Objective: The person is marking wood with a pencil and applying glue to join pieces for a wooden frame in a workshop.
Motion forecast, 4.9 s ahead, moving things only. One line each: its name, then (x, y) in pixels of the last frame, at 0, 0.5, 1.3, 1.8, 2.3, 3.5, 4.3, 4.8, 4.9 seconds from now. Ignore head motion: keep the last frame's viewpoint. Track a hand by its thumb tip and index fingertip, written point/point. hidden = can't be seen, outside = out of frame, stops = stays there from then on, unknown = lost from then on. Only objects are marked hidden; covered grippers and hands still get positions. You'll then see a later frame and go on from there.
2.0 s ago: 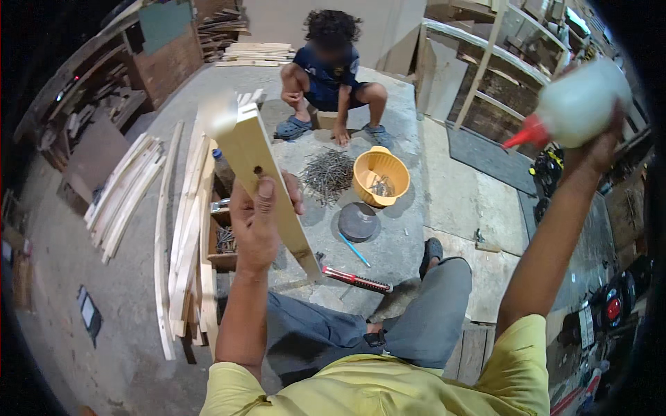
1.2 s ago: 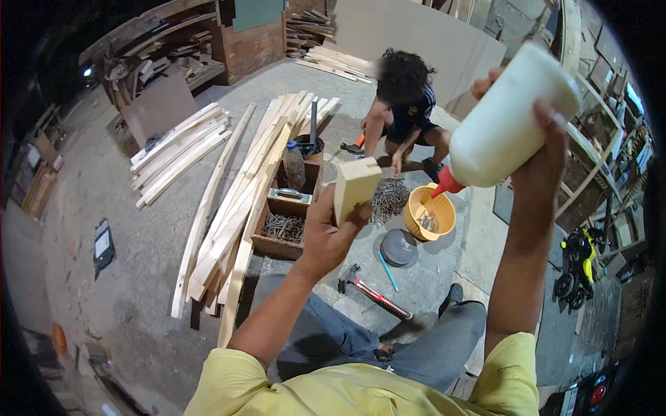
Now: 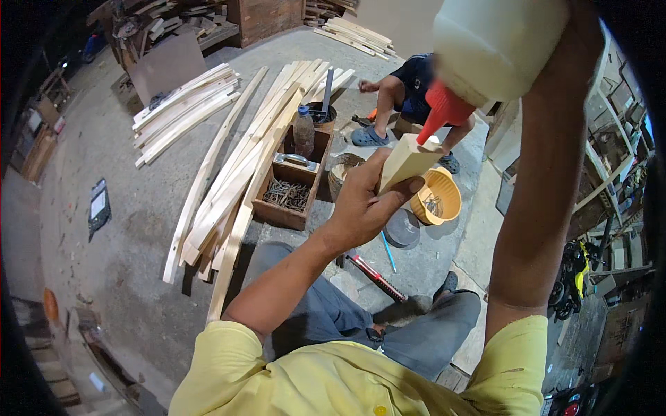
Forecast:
white glue bottle with red nozzle: (489, 50) (487, 50) (483, 49) hidden hidden (478, 53) (478, 45) (466, 46) (469, 45)

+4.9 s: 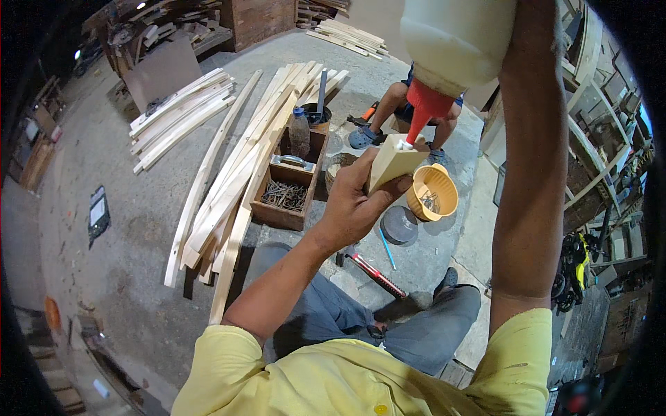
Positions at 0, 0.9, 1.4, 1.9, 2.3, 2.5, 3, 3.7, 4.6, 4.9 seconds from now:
short pale wooden plank: (392, 166) (393, 169) (394, 169) (398, 172) (396, 172) (395, 171) (397, 167) (405, 169) (342, 166) (348, 163)
white glue bottle with red nozzle: (454, 42) (463, 46) (468, 48) (458, 43) (445, 44) (455, 45) (489, 56) (509, 103) (430, 251) (429, 244)
left hand: (405, 184)/(402, 159) (406, 186)/(405, 161) (409, 185)/(407, 162) (409, 189)/(407, 166) (404, 190)/(404, 166) (406, 189)/(405, 165) (408, 185)/(406, 162) (412, 184)/(413, 162) (335, 151)/(333, 136) (338, 148)/(340, 133)

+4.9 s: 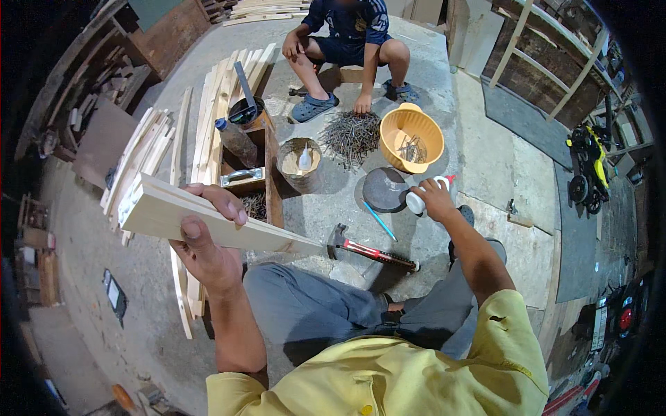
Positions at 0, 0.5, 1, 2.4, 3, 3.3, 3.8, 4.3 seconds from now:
short pale wooden plank: (221, 225) (211, 229) (198, 229) (224, 204) (314, 188) (315, 190) (325, 189) (328, 188)
white glue bottle with red nozzle: (427, 196) (430, 203) (433, 206) (336, 192) stops
left hand: (188, 227)/(202, 183) (194, 235)/(209, 188) (200, 241)/(209, 190) (251, 224)/(240, 184) (180, 199)/(187, 198) (191, 231)/(192, 234) (164, 288)/(166, 289) (186, 303)/(188, 305)
right hand: (426, 201)/(415, 191) (429, 208)/(416, 193) (434, 212)/(421, 196) (317, 243)/(295, 193) (306, 214)/(304, 199) (307, 208)/(305, 193) (328, 183)/(322, 172) (337, 177)/(329, 160)

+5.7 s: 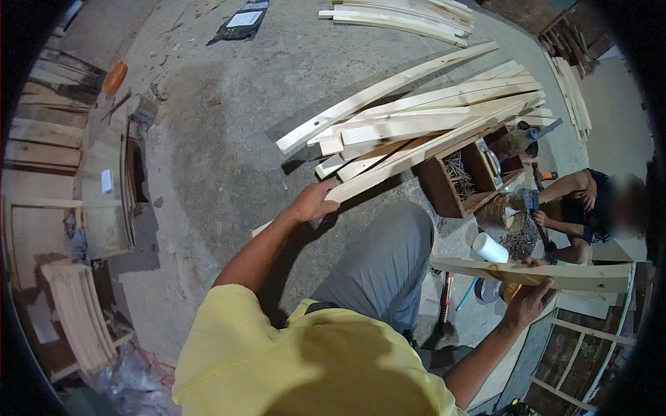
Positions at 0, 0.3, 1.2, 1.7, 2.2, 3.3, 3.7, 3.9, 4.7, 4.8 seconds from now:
short pale wooden plank: (533, 276) (532, 274) (546, 270) (586, 300) (575, 265) (587, 275) (586, 271) stops
long pale wooden plank: (390, 168) (388, 169) (471, 157) (611, 163) (611, 93) (623, 204) stops
left hand: (335, 207)/(332, 192) (342, 207)/(334, 185) (379, 180)/(374, 175) (424, 119)/(407, 128) unknown
right hand: (552, 281)/(543, 266) (552, 281)/(545, 266) (536, 272)/(540, 257) (592, 305)/(580, 279) (585, 266)/(569, 249) (627, 261)/(633, 231) (628, 254)/(627, 226) stops

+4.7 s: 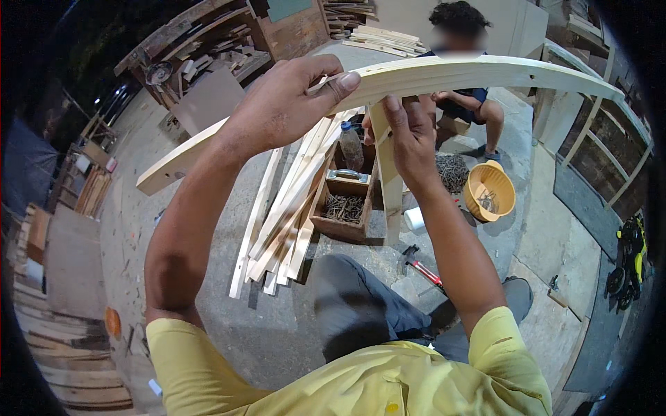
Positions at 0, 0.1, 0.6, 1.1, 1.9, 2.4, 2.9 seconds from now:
short pale wooden plank: (387, 166) (389, 166) (392, 166) (396, 166) (399, 167) (412, 161) (387, 159)
long pale wooden plank: (383, 81) (385, 81) (392, 83) (393, 82) (393, 87) (400, 81) (375, 92)
left hand: (355, 80)/(334, 87) (357, 79)/(336, 87) (369, 111)/(335, 84) (376, 114)/(336, 88) (385, 115)/(342, 91) (375, 110)/(337, 90) (325, 118)/(293, 66)
right hand: (389, 100)/(374, 93) (389, 100)/(374, 94) (393, 100)/(376, 101) (399, 99)/(382, 95) (408, 108)/(386, 110) (417, 182)/(410, 152) (499, 196)/(499, 198)

